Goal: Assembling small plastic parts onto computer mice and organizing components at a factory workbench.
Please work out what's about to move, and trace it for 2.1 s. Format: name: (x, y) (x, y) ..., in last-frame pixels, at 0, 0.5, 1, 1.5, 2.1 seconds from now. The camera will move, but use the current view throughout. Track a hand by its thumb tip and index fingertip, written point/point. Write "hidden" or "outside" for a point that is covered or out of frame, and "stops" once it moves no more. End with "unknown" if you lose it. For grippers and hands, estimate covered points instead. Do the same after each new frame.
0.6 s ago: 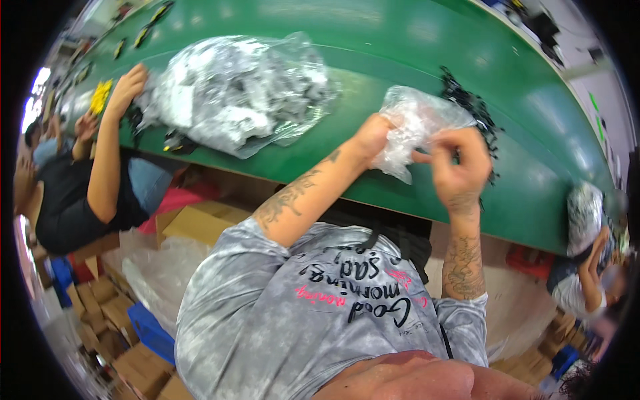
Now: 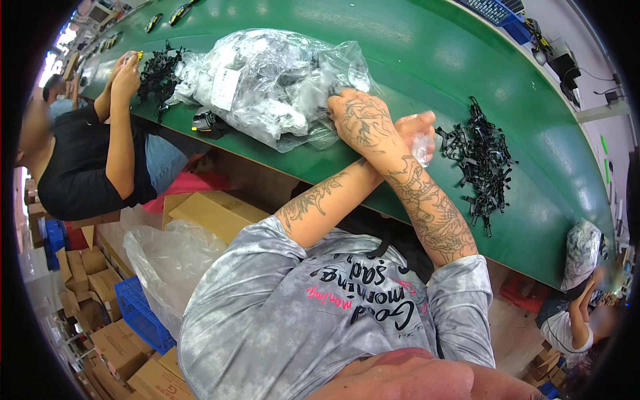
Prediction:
bunch of crumpled clear plastic bags: (421, 148) (407, 179) (419, 171) (420, 147) (412, 139)
small clear plastic parts bag: hidden (364, 108) (455, 127) (456, 151) (509, 161)
left hand: (429, 120)/(423, 137) (435, 131)/(437, 122) (442, 155)/(451, 145) (442, 137)/(441, 138) (424, 119)/(424, 127)
right hand: (336, 114)/(341, 104) (377, 116)/(382, 105) (472, 123)/(474, 124) (474, 150)/(473, 147) (522, 163)/(518, 188)

